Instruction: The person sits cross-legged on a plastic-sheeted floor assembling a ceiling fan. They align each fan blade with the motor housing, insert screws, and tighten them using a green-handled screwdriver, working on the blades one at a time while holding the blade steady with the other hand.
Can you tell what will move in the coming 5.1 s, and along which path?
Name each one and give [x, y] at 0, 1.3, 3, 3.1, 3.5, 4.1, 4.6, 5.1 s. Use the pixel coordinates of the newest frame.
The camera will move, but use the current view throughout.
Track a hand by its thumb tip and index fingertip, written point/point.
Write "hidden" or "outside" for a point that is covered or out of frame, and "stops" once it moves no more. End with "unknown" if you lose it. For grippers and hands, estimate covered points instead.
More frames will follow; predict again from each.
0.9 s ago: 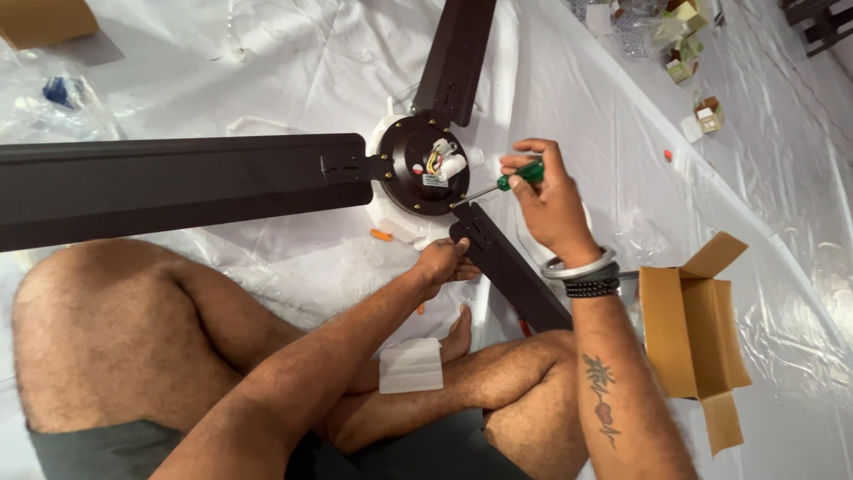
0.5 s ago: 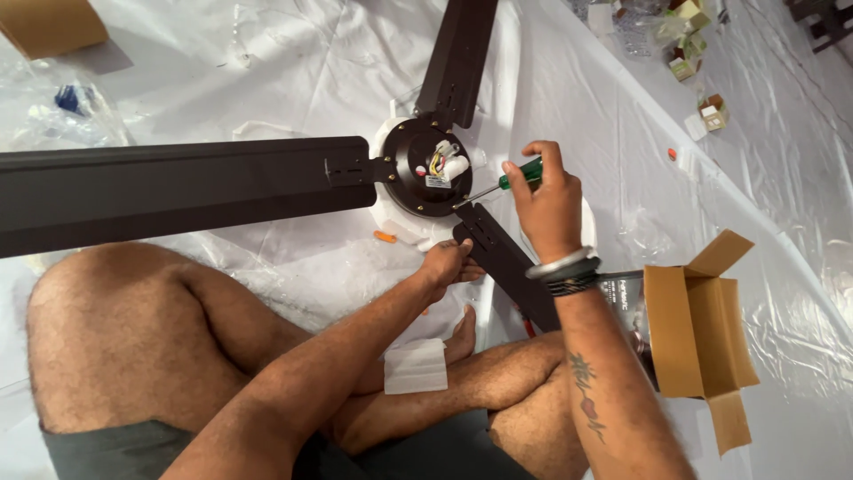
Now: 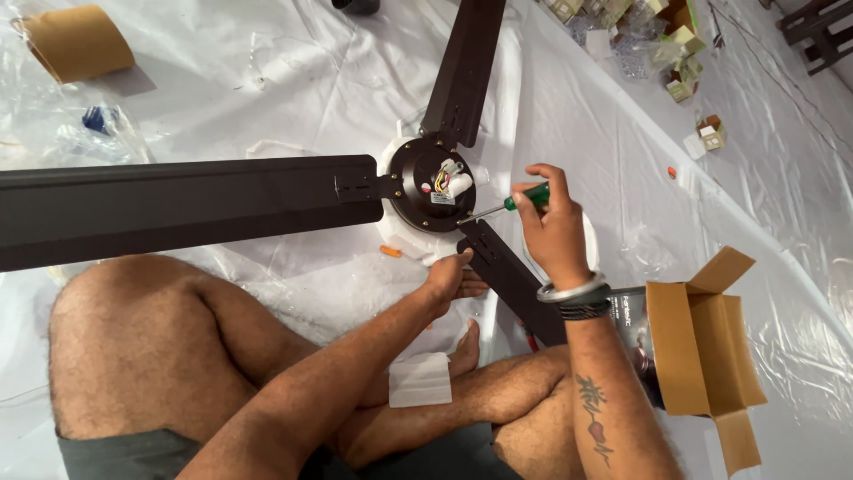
green-handled screwdriver: [514, 201] [512, 189] [479, 218] [484, 220] [504, 229] [566, 198] [561, 195] [570, 194]
left hand: [467, 250]/[484, 269] [468, 248]/[468, 243] unknown
right hand: [516, 191]/[532, 177] [512, 177]/[531, 159] [495, 205]/[490, 198] [461, 210]/[466, 212] [526, 213]/[530, 197] [554, 191]/[591, 161] [547, 193]/[579, 160] [554, 182]/[583, 164]

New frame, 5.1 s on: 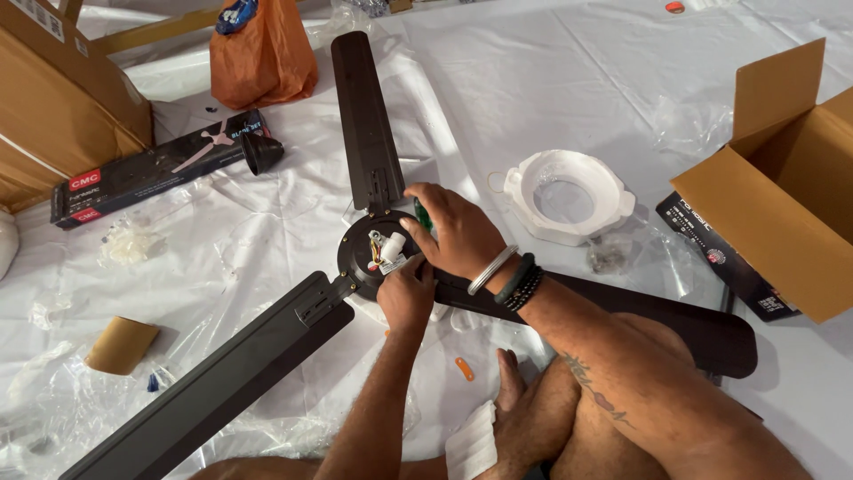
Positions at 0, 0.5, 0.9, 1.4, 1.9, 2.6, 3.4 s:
green-handled screwdriver: [425, 219] [433, 221] [437, 219] [434, 218] [441, 216] [438, 226] [444, 234]
left hand: [430, 262]/[426, 256] [430, 259]/[425, 255] [430, 260]/[424, 255] [433, 261]/[426, 255] [439, 265]/[428, 254] [429, 265]/[427, 268] [424, 283]/[416, 265]
right hand: [404, 221]/[408, 190] [416, 227]/[413, 187] [423, 214]/[433, 190] [422, 215]/[422, 184] [427, 207]/[437, 186] [453, 230]/[439, 216] [439, 248]/[457, 231]

